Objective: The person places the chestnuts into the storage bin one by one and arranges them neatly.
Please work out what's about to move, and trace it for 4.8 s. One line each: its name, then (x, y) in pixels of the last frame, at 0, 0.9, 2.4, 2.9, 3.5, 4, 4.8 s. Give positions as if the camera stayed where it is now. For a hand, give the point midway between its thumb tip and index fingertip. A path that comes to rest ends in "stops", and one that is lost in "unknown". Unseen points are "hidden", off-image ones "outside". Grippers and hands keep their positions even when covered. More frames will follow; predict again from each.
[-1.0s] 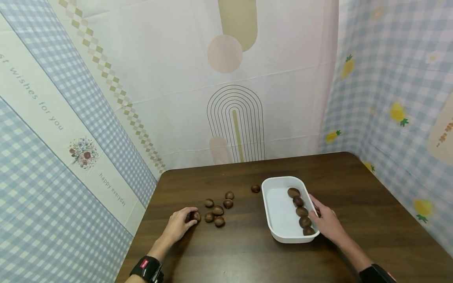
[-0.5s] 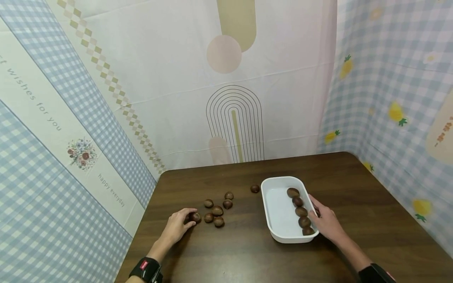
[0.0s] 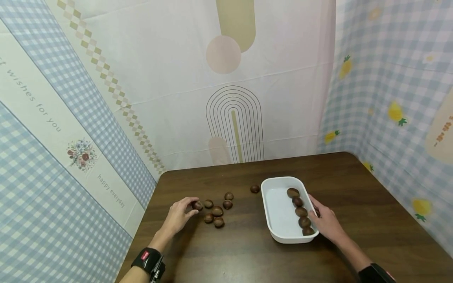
brown chestnut: (198, 206) (253, 200) (295, 230) stops
left hand: (200, 205) (255, 199) (298, 230) (299, 231) (286, 210) (233, 203) (223, 218)

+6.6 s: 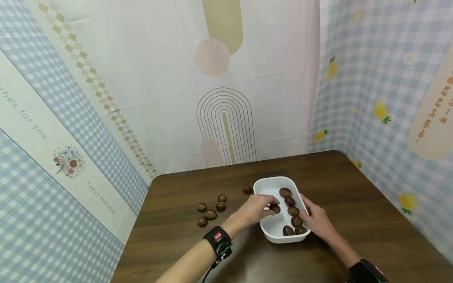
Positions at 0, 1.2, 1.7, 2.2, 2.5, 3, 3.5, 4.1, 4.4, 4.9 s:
brown chestnut: (275, 208) (285, 220) stops
brown chestnut: (202, 222) (202, 222) (202, 222) (202, 222) (202, 222) (203, 221) (202, 221) (201, 212) (211, 199) (244, 190)
left hand: (279, 208) (290, 219) (260, 200) (216, 200) (207, 210) (206, 218) (206, 220) (205, 211) (215, 199) (246, 190)

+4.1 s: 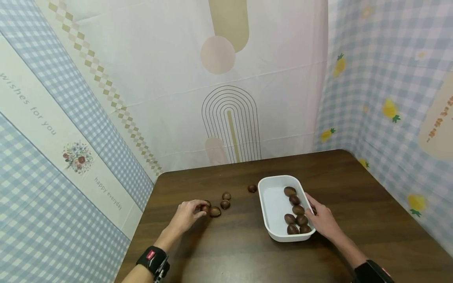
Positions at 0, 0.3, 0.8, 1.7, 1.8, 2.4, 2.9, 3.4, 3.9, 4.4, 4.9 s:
brown chestnut: (205, 209) (216, 196) (248, 188) (283, 202) (284, 204) (287, 208) stops
left hand: (209, 208) (219, 196) (251, 188) (287, 203) (288, 205) (290, 208) (284, 198) (245, 179) (214, 190) (211, 199) (210, 203)

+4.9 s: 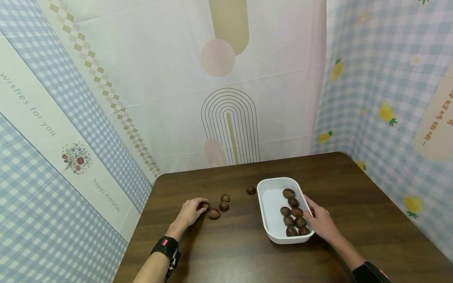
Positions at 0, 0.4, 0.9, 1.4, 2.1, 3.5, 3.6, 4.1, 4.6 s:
brown chestnut: (205, 206) (205, 207) (206, 195) (229, 183) (269, 187) (282, 203) stops
left hand: (209, 205) (208, 205) (209, 194) (234, 182) (273, 187) (285, 197) (281, 192) (233, 180) (216, 202)

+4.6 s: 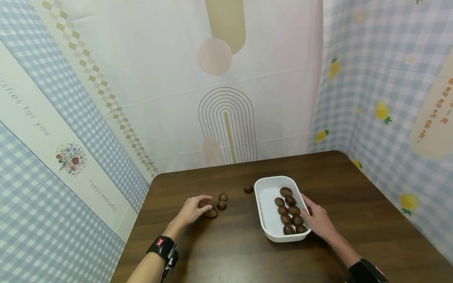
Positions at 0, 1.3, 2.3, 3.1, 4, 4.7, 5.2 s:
brown chestnut: (211, 213) (212, 202) (263, 185) (276, 192) stops
left hand: (214, 201) (215, 200) (265, 184) (278, 191) (240, 174) (223, 201) (225, 205)

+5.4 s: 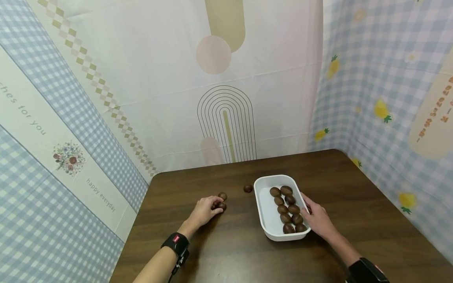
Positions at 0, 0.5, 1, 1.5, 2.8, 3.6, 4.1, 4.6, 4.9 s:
brown chestnut: (222, 206) (232, 199) (256, 199) (271, 210) (277, 231) stops
left hand: (225, 205) (235, 198) (258, 199) (274, 210) (282, 220) (230, 190) (227, 195) (225, 194) (230, 187)

